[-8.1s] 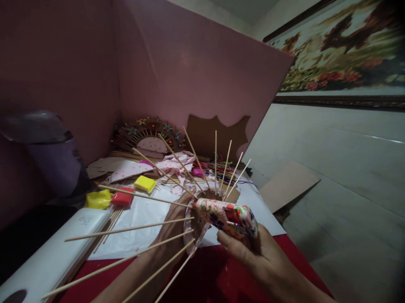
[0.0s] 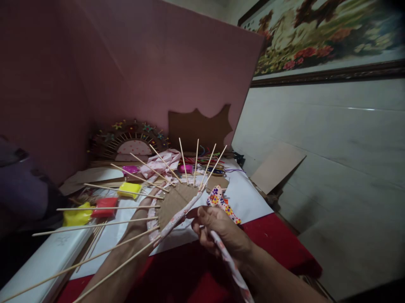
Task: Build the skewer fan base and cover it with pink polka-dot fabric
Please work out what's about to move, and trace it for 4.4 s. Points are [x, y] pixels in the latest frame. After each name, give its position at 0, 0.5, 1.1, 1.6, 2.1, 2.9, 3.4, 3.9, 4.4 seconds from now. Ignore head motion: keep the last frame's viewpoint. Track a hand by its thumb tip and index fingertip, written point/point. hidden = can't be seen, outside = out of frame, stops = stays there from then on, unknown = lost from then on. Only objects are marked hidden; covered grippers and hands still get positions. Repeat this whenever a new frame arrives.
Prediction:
cardboard fan base with skewers: hidden [179, 212] [198, 185] [200, 181] [195, 183] [179, 180] [181, 182] [181, 188] [178, 202]
pink polka-dot fabric semicircle: [229, 263] [214, 266] [210, 241] [206, 231] [203, 235] [181, 253] [188, 252] [192, 257] [206, 223]
right hand: [199, 207]/[194, 218] [189, 206]/[194, 211] [204, 185]/[206, 192] [207, 182]/[210, 188] [202, 183]/[205, 188] [204, 222]/[202, 220] [209, 226]/[207, 233] [208, 244]/[209, 233] [220, 221]/[225, 220]

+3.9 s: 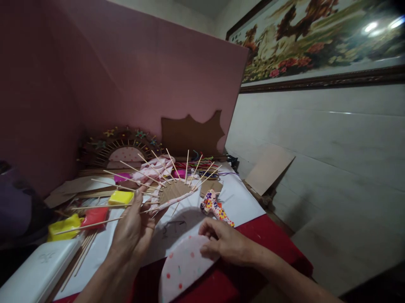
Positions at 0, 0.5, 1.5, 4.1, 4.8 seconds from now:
cardboard fan base with skewers: [173, 194] [171, 208] [164, 231] [171, 252] [179, 256]
pink polka-dot fabric semicircle: [185, 264] [200, 228] [216, 222] [264, 243] [262, 256]
left hand: [144, 190]/[147, 181] [139, 209]/[143, 199] [132, 233]/[134, 220] [140, 242]/[135, 234] [153, 259]/[157, 255]
right hand: [202, 250]/[203, 238] [214, 225]/[218, 224] [228, 219]/[234, 223] [237, 208]/[236, 202] [244, 212]/[241, 210]

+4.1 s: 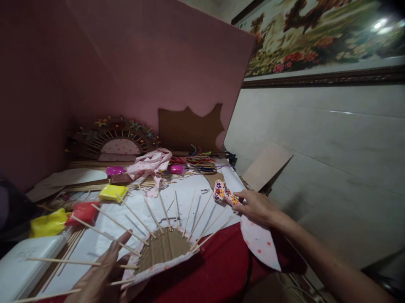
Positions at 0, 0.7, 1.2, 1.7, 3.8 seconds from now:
cardboard fan base with skewers: [165, 250] [173, 255] [173, 257] [174, 255] [156, 271]
pink polka-dot fabric semicircle: [260, 242] [259, 256] [248, 273] [258, 279] [195, 261]
left hand: [130, 241]/[127, 231] [144, 259]/[149, 255] unknown
right hand: [235, 205]/[234, 200] [242, 211]/[239, 209] [234, 230]/[232, 227] [220, 221]/[216, 239] [218, 217]/[215, 226]

